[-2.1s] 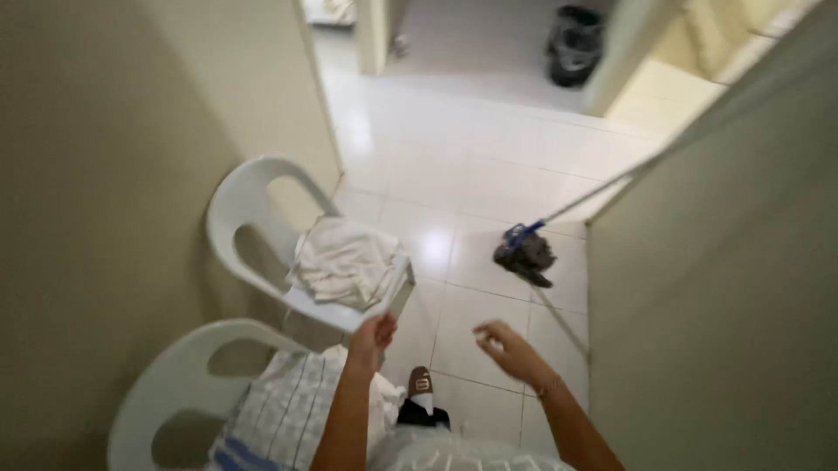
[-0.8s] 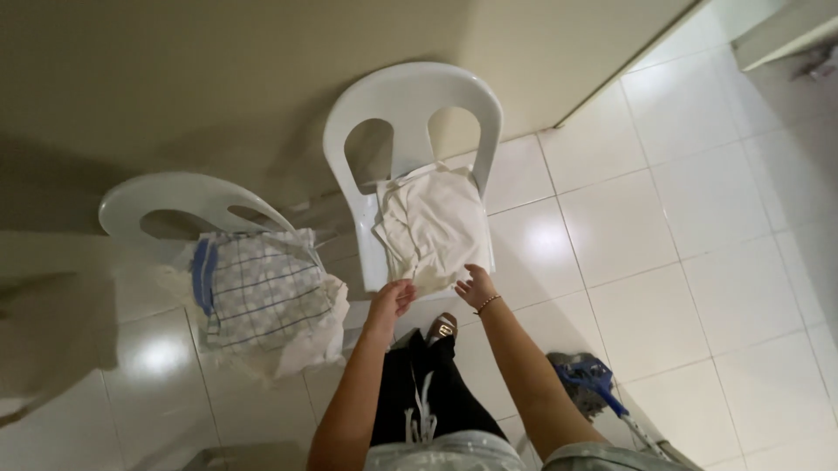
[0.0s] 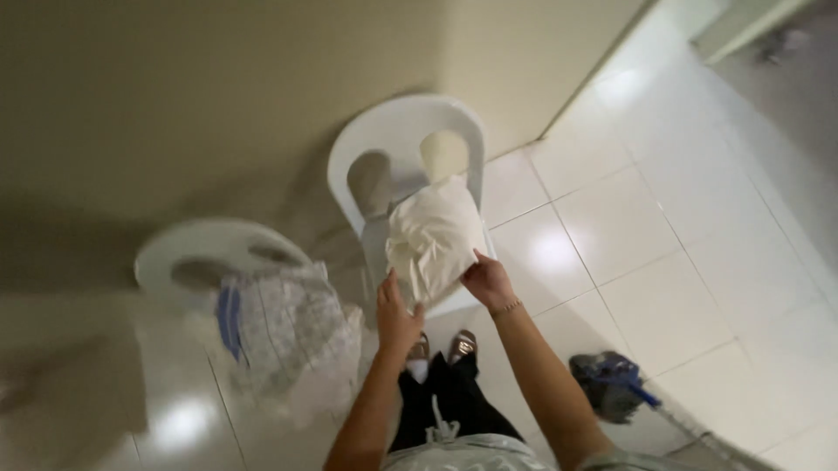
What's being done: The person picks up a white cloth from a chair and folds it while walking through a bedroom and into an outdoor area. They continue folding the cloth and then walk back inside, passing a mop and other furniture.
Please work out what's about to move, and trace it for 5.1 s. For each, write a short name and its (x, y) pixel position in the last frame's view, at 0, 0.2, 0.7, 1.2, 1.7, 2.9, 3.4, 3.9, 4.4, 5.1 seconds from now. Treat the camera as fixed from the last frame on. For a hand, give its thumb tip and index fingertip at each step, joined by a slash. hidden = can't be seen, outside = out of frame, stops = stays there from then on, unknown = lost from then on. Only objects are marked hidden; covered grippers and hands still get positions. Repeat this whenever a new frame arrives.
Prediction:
white cloth: (433, 238) (449, 232) (513, 274) (629, 241) (683, 168) outside outside outside outside outside
left hand: (421, 302)/(392, 267) (440, 298)/(412, 237) (530, 251)/(535, 219) (641, 193)/(654, 186) (696, 103)/(721, 89) outside outside outside outside outside
right hand: (475, 248)/(462, 247) (488, 257)/(471, 253) (579, 298)/(567, 310) (672, 290)/(717, 286) (727, 158)/(808, 120) outside outside outside outside outside

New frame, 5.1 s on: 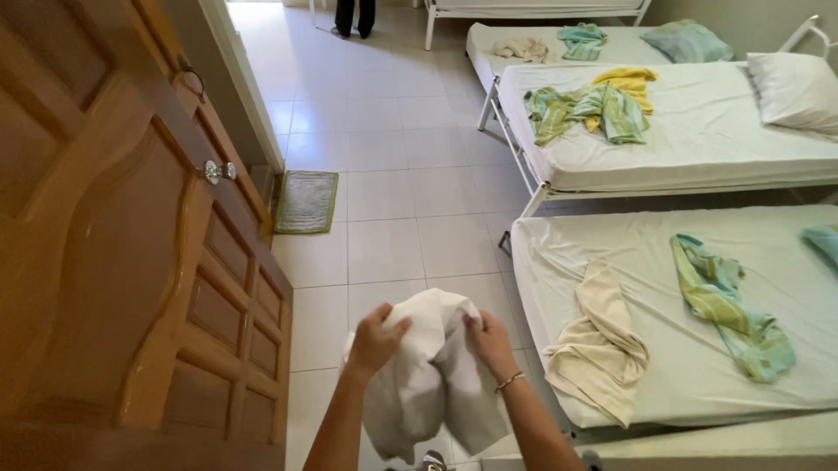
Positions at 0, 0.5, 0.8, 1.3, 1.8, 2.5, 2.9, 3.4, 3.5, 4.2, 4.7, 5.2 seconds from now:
white cloth: (426, 366) (410, 307) (406, 272) (453, 242) (506, 213) (523, 193) (534, 158) (493, 118) (476, 114) (476, 98) (484, 79) (466, 66)
left hand: (408, 319)/(399, 317) (389, 238)/(386, 246) (364, 196)/(365, 199) (465, 225)/(470, 212) (522, 172)/(520, 174) (529, 165)/(526, 166) (544, 138)/(545, 140) (494, 104)/(496, 111) (486, 103)/(487, 110) (464, 81)/(466, 87) (478, 61)/(479, 65) (447, 46)/(447, 57)
right hand: (466, 317)/(467, 320) (469, 307)/(472, 314) (500, 254)/(490, 259) (466, 212)/(471, 206) (536, 222)/(526, 230) (549, 184)/(551, 173) (550, 139)/(548, 130) (503, 114)/(503, 114) (494, 113)/(493, 111) (474, 84)/(469, 78) (485, 68)/(482, 69) (460, 48)/(460, 51)

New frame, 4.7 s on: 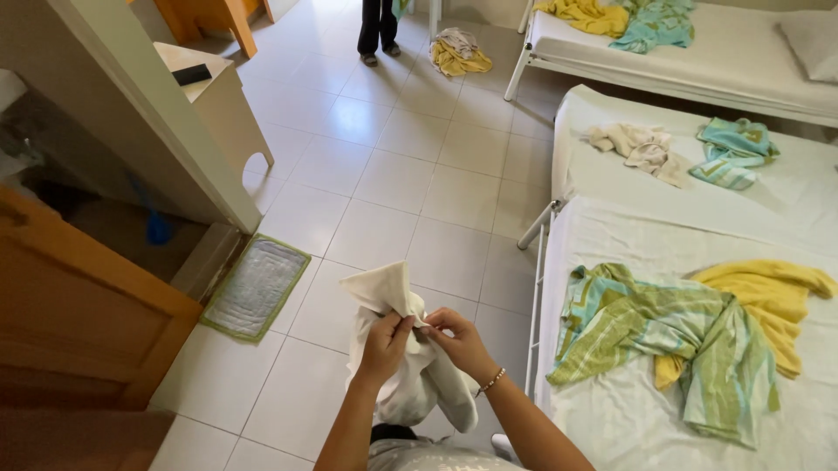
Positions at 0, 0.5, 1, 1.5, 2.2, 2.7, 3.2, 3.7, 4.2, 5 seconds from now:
white cloth: (409, 360) (410, 293) (366, 196) (358, 184) (369, 85) (355, 73) (319, 33) outside outside outside
left hand: (411, 319)/(417, 319) (396, 242)/(393, 256) (363, 178)/(364, 186) (332, 155)/(338, 153) (347, 83)/(342, 90) (333, 48)/(340, 56) (294, 17)/(300, 18) outside outside outside
right hand: (424, 330)/(421, 328) (416, 254)/(417, 255) (384, 170)/(384, 172) (357, 170)/(351, 151) (374, 69)/(367, 66) (355, 52)/(354, 54) (336, 24)/(333, 1) outside outside outside

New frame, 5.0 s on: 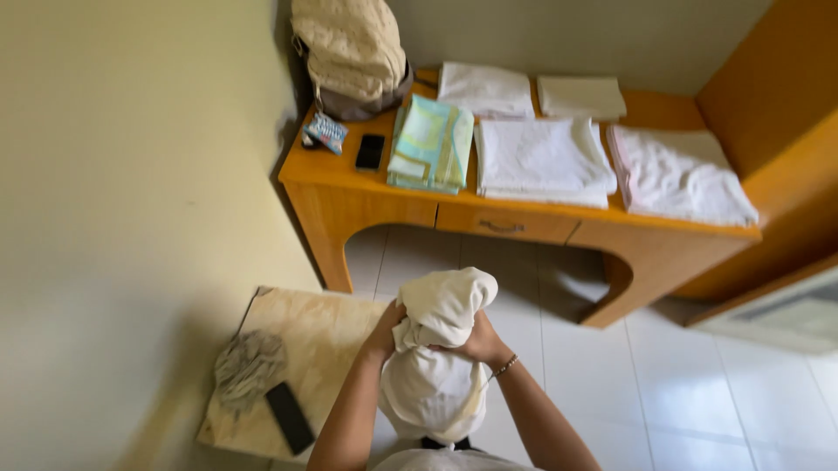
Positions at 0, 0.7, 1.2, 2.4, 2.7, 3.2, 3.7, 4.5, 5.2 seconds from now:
white cloth: (436, 353) (463, 192) (438, 130) (425, 133) (427, 135) (433, 130) (433, 131) (425, 111) (425, 111)
blue and silver snack packet: (326, 132) (326, 132) (326, 132) (326, 137) (326, 146) (340, 137) (356, 127) (373, 129) (366, 134)
left hand: (406, 300)/(421, 291) (346, 190)/(346, 189) (315, 136)/(302, 136) (343, 143)/(344, 143) (348, 156)/(343, 153) (349, 154)/(349, 155) (355, 155)/(345, 152) (362, 157)/(367, 157) (354, 170)/(355, 161)
right hand: (431, 351)/(441, 288) (452, 200)/(453, 169) (437, 137)/(444, 107) (422, 137)/(431, 117) (423, 139)/(433, 118) (425, 136)/(440, 109) (424, 138)/(456, 98) (384, 178)/(373, 155) (383, 171)/(381, 173)

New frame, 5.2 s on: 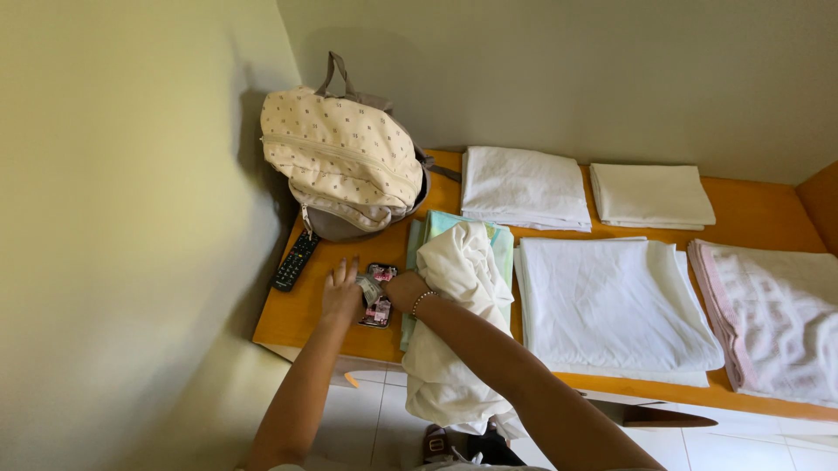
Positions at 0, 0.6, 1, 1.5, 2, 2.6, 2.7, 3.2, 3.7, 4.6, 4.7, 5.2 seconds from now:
white cloth: (458, 321) (458, 321) (458, 321) (458, 321) (458, 321) (458, 321) (458, 321) (458, 321) (465, 345) (591, 400) (621, 417) outside
blue and silver snack packet: (369, 288) (368, 283) (363, 277) (338, 270) (336, 278) (341, 276) (341, 279) (340, 302) (340, 302) (340, 302) (340, 302) hidden
small white pretzel: hidden hidden hidden hidden (315, 290) (317, 276) (317, 278) (335, 264) (421, 261) hidden hidden hidden
left hand: (354, 303)/(356, 288) (359, 288)/(358, 277) (350, 282)/(350, 279) (321, 289)/(319, 281) (311, 299)/(305, 290) (318, 284)/(311, 282) (319, 283)/(312, 282) (334, 275)/(330, 270) (420, 271)/(420, 256) outside outside outside
right hand: (391, 292)/(390, 291) (390, 290)/(391, 289) (380, 282)/(382, 280) (365, 270)/(362, 266) (369, 267)/(358, 260) (370, 274)/(368, 273) (367, 274)/(364, 274) (376, 303)/(370, 266) (447, 289)/(508, 258) (643, 392)/(641, 375) (674, 419)/(674, 403) outside

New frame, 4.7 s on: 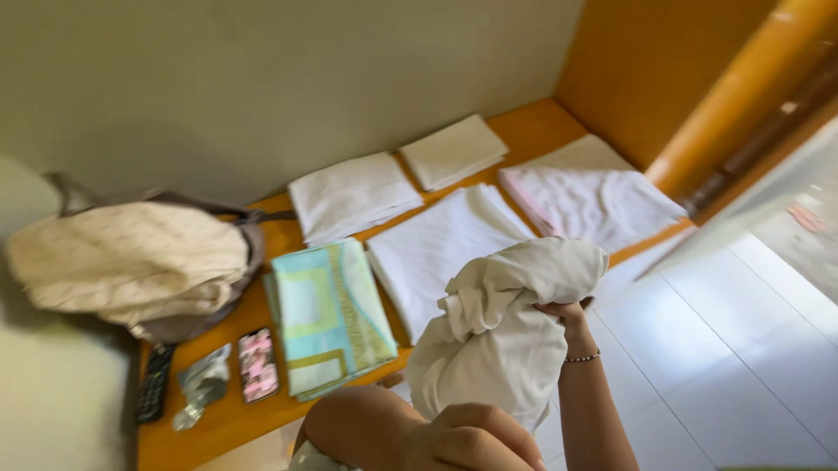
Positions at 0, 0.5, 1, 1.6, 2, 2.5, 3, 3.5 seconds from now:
white cloth: (498, 327) (703, 411) outside outside outside outside outside outside
left hand: outside outside (738, 303)/(735, 309) (757, 238)/(764, 241) outside outside outside outside
right hand: (540, 305)/(536, 293) (745, 418)/(754, 377) outside outside outside outside outside outside

